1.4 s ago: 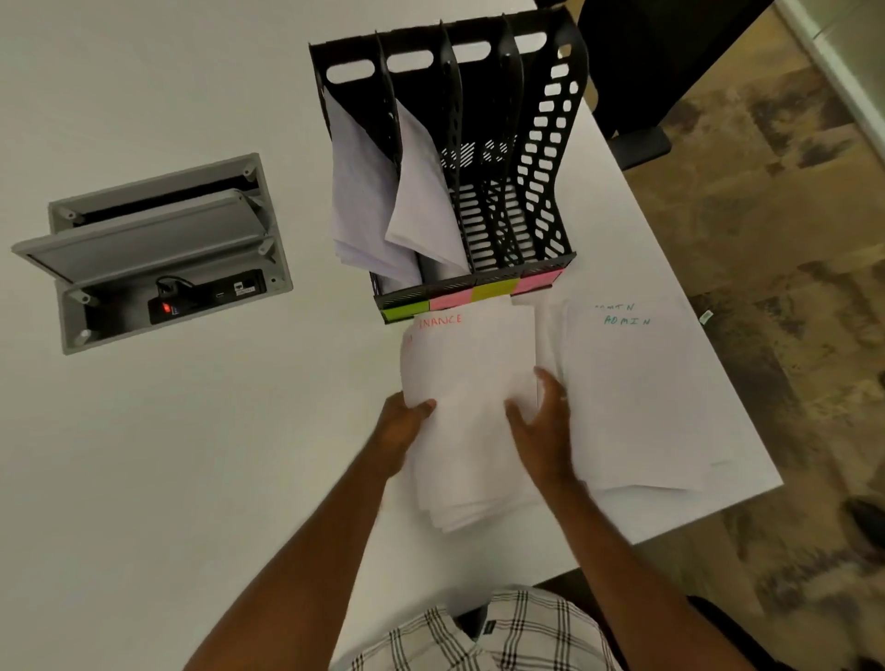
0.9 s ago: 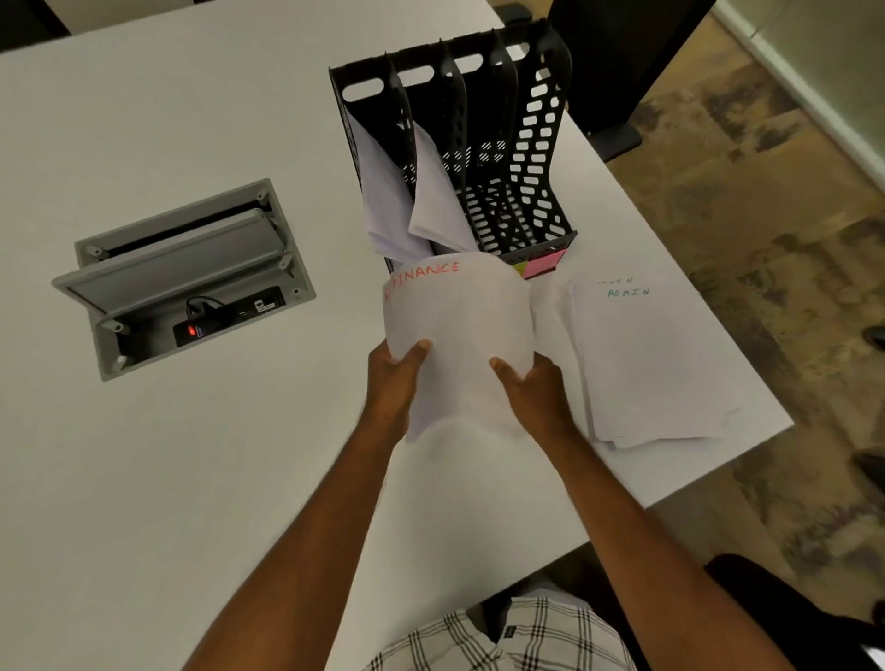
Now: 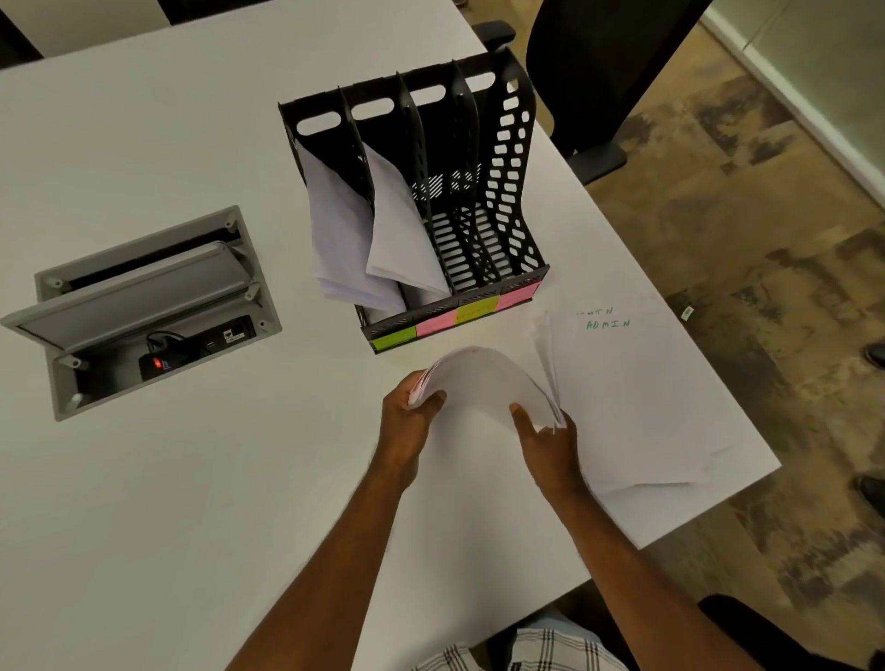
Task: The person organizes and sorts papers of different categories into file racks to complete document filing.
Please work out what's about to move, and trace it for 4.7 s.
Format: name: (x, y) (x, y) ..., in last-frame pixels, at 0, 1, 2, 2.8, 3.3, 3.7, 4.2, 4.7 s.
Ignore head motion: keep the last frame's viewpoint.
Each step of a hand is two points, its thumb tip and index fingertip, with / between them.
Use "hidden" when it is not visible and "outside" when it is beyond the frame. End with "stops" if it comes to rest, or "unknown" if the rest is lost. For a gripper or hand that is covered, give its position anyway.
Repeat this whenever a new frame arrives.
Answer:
paper stack labeled FINANCE: (483, 383) (487, 373) (450, 188) (446, 208) stops
paper stack labeled ADMIN: (626, 394) (626, 394) (626, 394) (626, 394) (626, 394) (594, 403) (585, 372) (598, 375)
left hand: (448, 388)/(443, 365) (456, 389)/(453, 373) (434, 360)/(415, 313) (508, 384)/(486, 357) (575, 386)/(558, 386) (558, 381)/(542, 381) (557, 370)/(547, 353) (554, 374)/(559, 348)
right hand: (511, 400)/(518, 375) (537, 402)/(524, 379) (477, 252)/(480, 223) (613, 365)/(631, 343) (669, 381)/(713, 382) (628, 409)/(634, 417) (614, 407)/(622, 386) (600, 391)/(631, 367)

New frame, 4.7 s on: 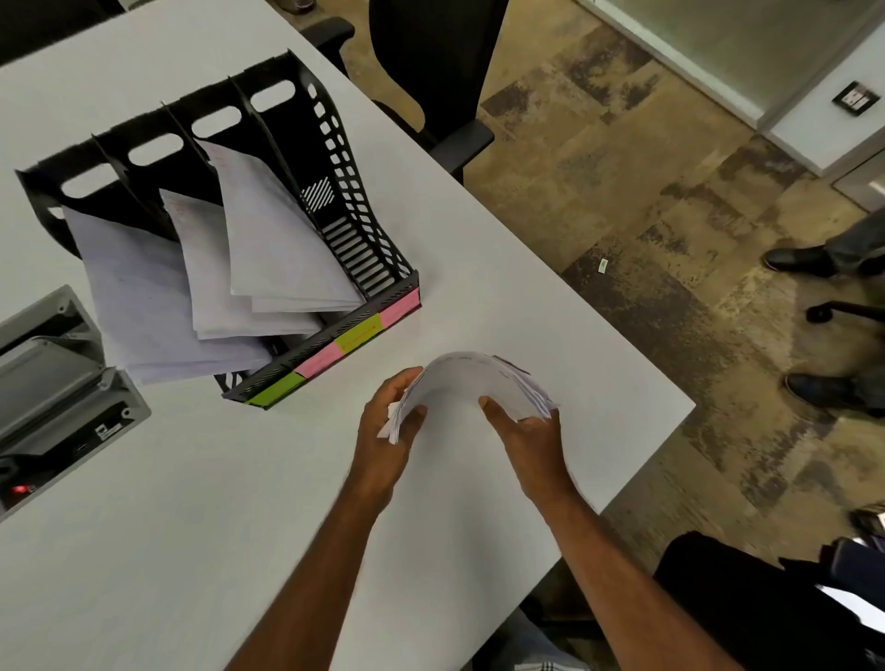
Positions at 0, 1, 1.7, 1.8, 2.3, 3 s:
paper stack labeled ADMIN: (466, 389) (465, 378) (435, 303) (436, 202) (334, 133) (342, 228)
left hand: (426, 397)/(422, 369) (422, 395)/(428, 380) (337, 378)/(335, 357) (324, 370)/(306, 338) (335, 387)/(299, 341) (334, 385)/(295, 339)
right hand: (480, 401)/(502, 368) (497, 403)/(489, 375) (508, 352)/(492, 314) (491, 290)/(496, 244) (375, 238)/(381, 196) (374, 286)/(385, 237)

